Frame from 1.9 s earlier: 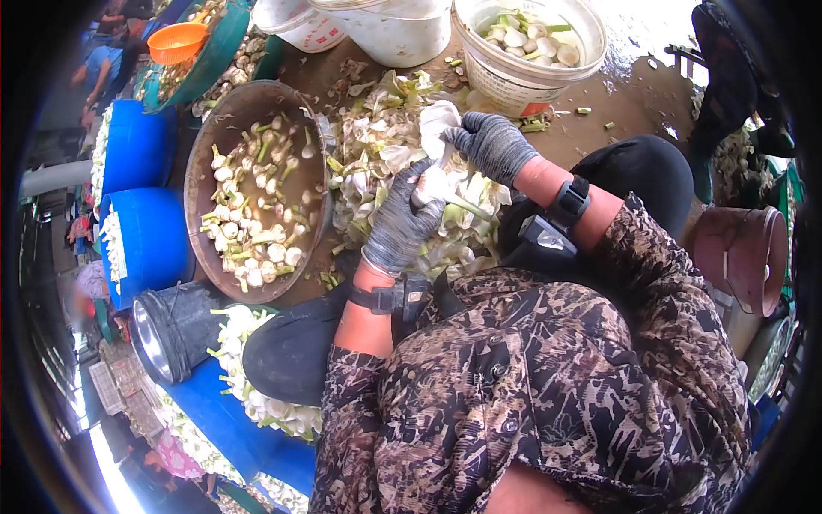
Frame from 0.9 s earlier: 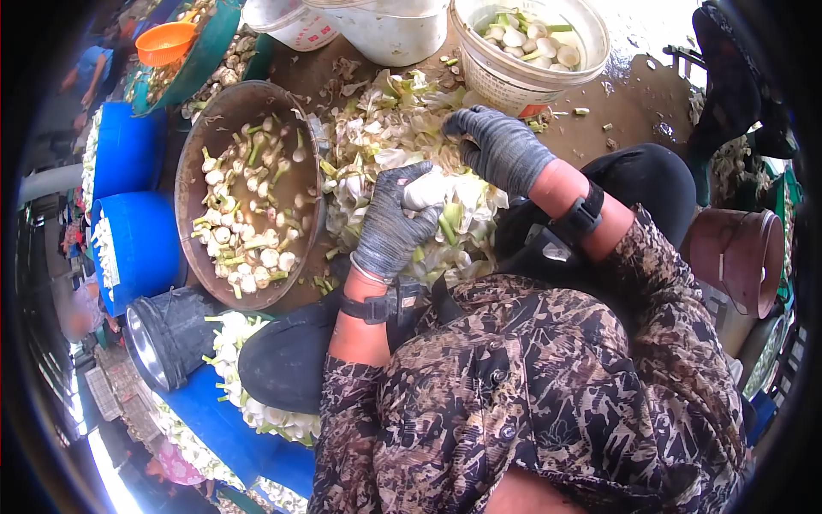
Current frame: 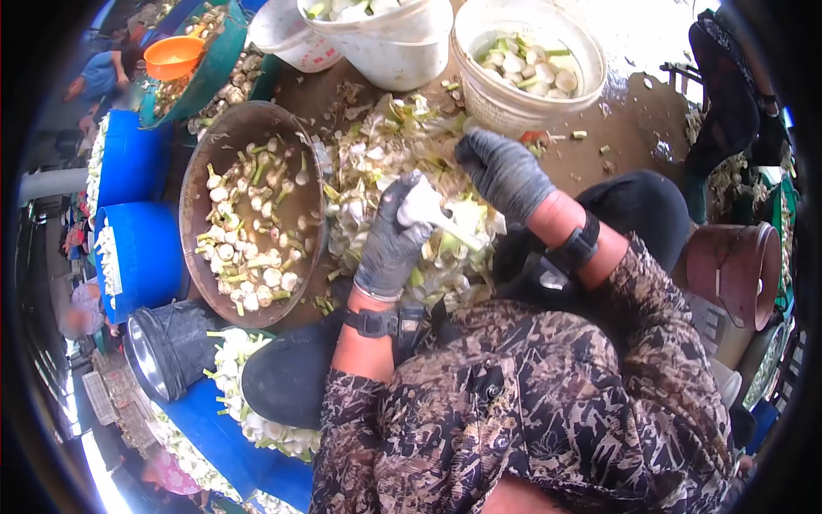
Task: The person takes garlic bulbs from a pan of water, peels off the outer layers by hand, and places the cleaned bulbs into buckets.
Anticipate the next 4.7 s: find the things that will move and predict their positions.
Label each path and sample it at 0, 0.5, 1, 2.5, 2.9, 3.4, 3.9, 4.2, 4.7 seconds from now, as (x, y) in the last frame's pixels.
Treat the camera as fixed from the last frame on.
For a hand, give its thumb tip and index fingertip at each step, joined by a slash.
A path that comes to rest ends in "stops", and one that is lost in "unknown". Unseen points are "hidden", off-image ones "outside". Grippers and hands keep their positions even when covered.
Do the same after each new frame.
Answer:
white garlic bulb with long green stem: (420, 207) (335, 131) (314, 14) hidden hidden hidden hidden hidden hidden
garlic bulb with green stem: hidden hidden hidden (346, 177) (366, 187) (371, 214) (386, 227) (401, 238) (387, 232)
left hand: (432, 221)/(418, 176) (345, 123)/(338, 115) (317, 20)/(321, 17) (351, 171)/(356, 156) (380, 195)/(356, 168) (355, 225)/(364, 188) (407, 228)/(402, 188) (416, 252)/(391, 194) (403, 242)/(381, 203)
right hand: (466, 154)/(465, 150) (432, 250)/(446, 248) (423, 237)/(437, 231) (360, 178)/(366, 159) (388, 178)/(399, 170) (449, 139)/(457, 135) (407, 218)/(412, 206) (402, 208)/(412, 201) (407, 216)/(417, 213)

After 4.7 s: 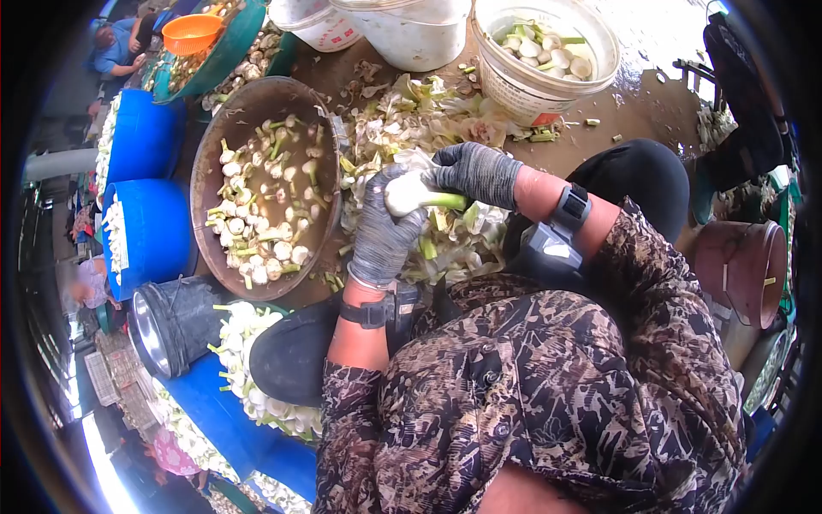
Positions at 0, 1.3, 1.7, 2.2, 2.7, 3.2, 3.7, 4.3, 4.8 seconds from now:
garlic bulb with green stem: (406, 194) (407, 184) (416, 186) (413, 140) hidden hidden hidden hidden hidden
round garlic bulb with green stem: hidden hidden hidden hidden hidden hidden (293, 129) (398, 162) (393, 173)
left hand: (421, 204)/(401, 164) (428, 189)/(407, 155) (432, 203)/(410, 151) (410, 164)/(399, 147) (305, 168)/(302, 168) (339, 170)/(341, 167) (292, 139)/(297, 121) (414, 178)/(388, 141) (391, 193)/(381, 148)
right hand: (426, 179)/(435, 179) (432, 171)/(433, 161) (441, 127)/(449, 125) (429, 156)/(440, 172) (445, 51)/(435, 61) (393, 126)/(398, 133) (383, 143)/(388, 132) (423, 144)/(434, 141) (470, 105)/(475, 105)

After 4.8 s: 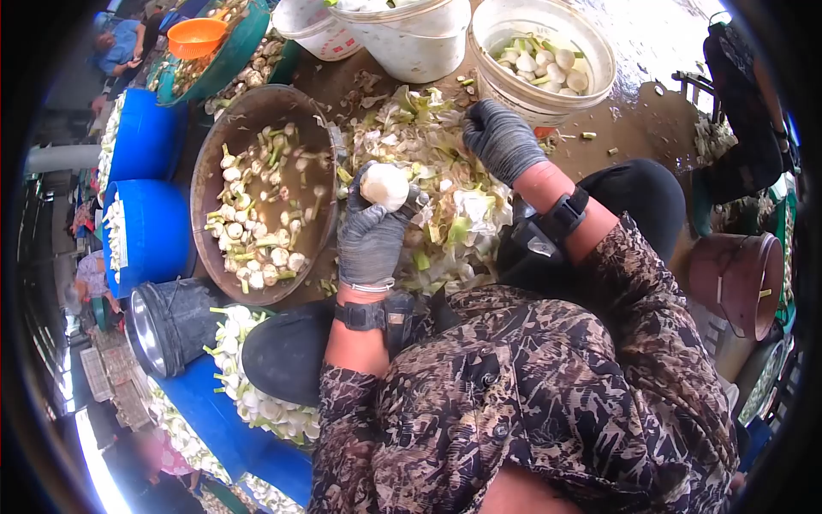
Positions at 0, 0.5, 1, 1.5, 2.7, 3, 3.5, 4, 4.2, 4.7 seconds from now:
round garlic bulb with green stem: (384, 186) (395, 179) (375, 188) (380, 195) (396, 212) (413, 208) (397, 197) (405, 204) (407, 205) (379, 192)
left hand: (381, 206)/(374, 162) (405, 191)/(384, 162) (363, 198)/(364, 166) (378, 200)/(374, 172) (404, 219)/(408, 184) (422, 222)/(406, 174) (419, 207)/(407, 184) (419, 214)/(401, 169) (416, 215)/(405, 170) (388, 199)/(376, 166)
right hand: (462, 120)/(468, 120) (421, 165)/(425, 157) (448, 126)/(454, 121) (417, 147)/(423, 138) (410, 204)/(412, 188) (410, 178)/(416, 181) (411, 185)/(424, 179) (422, 177)/(428, 182) (433, 168)/(432, 173) (450, 176)/(454, 159)

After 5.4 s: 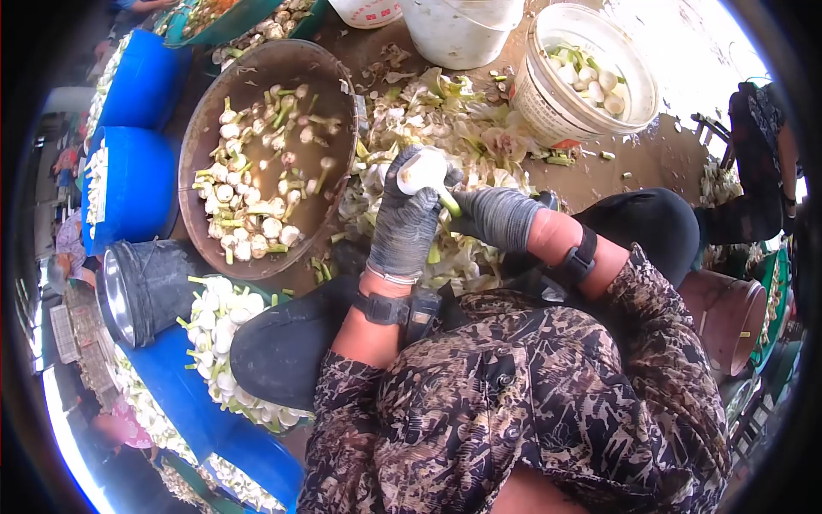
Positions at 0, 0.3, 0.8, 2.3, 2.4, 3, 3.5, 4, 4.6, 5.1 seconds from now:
round garlic bulb with green stem: (423, 171) (411, 172) (441, 180) hidden hidden hidden hidden hidden hidden hidden
large garlic bulb with green stem: hidden hidden hidden hidden hidden hidden (390, 102) (455, 138) (452, 151) (435, 157)
left hand: (424, 181)/(423, 148) (434, 186)/(403, 145) (453, 197)/(438, 155) (288, 62)/(295, 59) (262, 105)/(270, 106) (341, 139)/(341, 131) (391, 109)/(383, 87) (464, 159)/(446, 123) (459, 162)/(447, 129) (443, 169)/(425, 135)
right hand: (459, 223)/(464, 205) (450, 173)/(455, 166) (465, 153)/(472, 150) (478, 161)/(484, 147) (474, 154)/(484, 146) (431, 158)/(455, 167) (448, 102)/(448, 93) (489, 126)/(496, 124) (482, 148)/(486, 134) (472, 150)/(472, 137)

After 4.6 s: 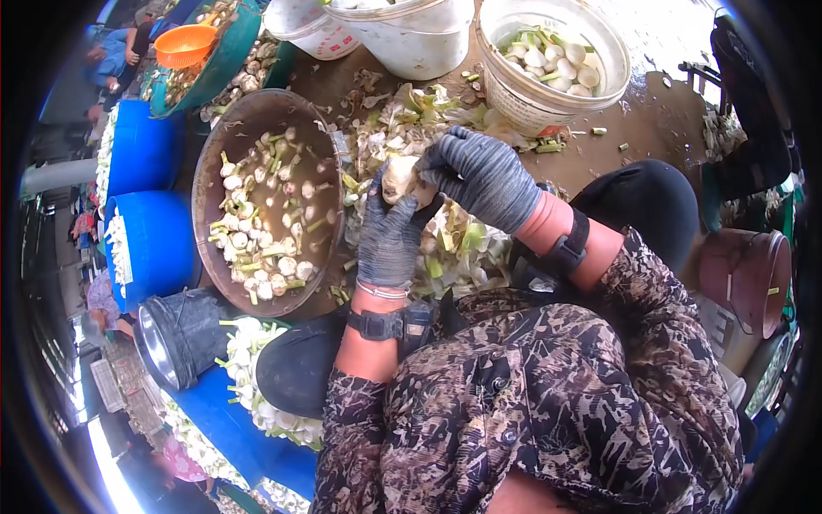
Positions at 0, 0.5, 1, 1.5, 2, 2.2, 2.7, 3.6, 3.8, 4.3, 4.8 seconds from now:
large garlic bulb with green stem: (406, 181) (395, 189) (398, 195) (396, 197) (413, 206) (413, 212) (405, 214) (424, 216) (406, 217) (422, 214) (460, 106)
left hand: (413, 191)/(401, 159) (408, 196)/(386, 168) (410, 202)/(394, 175) (398, 204)/(388, 172) (418, 217)/(400, 183) (410, 224)/(403, 185) (409, 221)/(410, 180) (441, 233)/(419, 186) (432, 227)/(398, 175) (421, 230)/(417, 185) (462, 105)/(460, 86)
right hand: (433, 172)/(433, 158) (423, 176)/(421, 164) (428, 183)/(430, 172) (447, 141)/(451, 138) (444, 167)/(449, 160) (482, 116)/(487, 114) (426, 208)/(426, 193) (435, 179)/(438, 176) (434, 193)/(436, 186) (469, 133)/(468, 144) (473, 234)/(480, 220)

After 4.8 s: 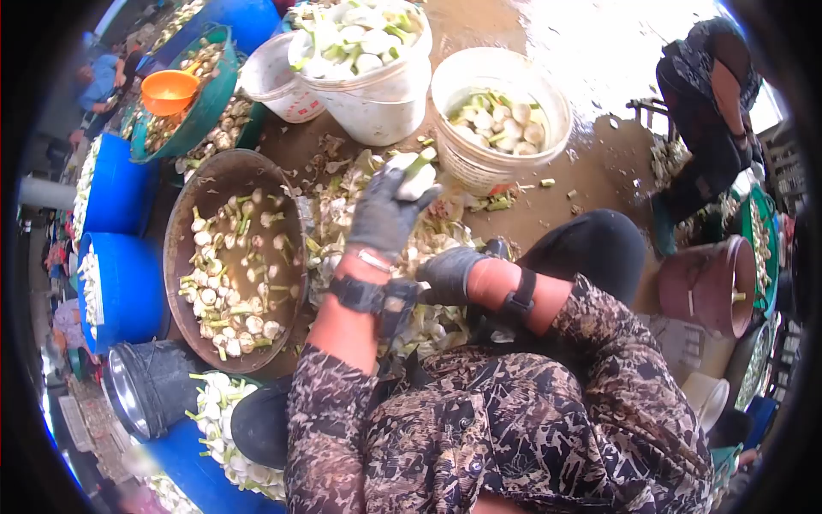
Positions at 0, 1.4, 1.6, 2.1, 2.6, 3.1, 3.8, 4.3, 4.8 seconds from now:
brownish garlic bulb with stem: hidden hidden hidden (286, 198) (367, 230) (374, 238) (372, 243) (371, 250) (375, 262)
left hand: (412, 176)/(412, 157) (293, 218)/(292, 212) (287, 211)/(284, 204) (298, 207)/(277, 182) (384, 246)/(353, 203) (392, 254)/(367, 214) (382, 255)/(359, 221) (373, 268)/(364, 226) (393, 269)/(371, 239)
right hand: (428, 292)/(434, 279) (373, 283)/(381, 266) (365, 279)/(373, 263) (342, 208)/(342, 197) (385, 209)/(392, 205) (395, 219)/(403, 216) (391, 235)/(397, 228) (435, 177)/(438, 169) (397, 250)/(397, 241)

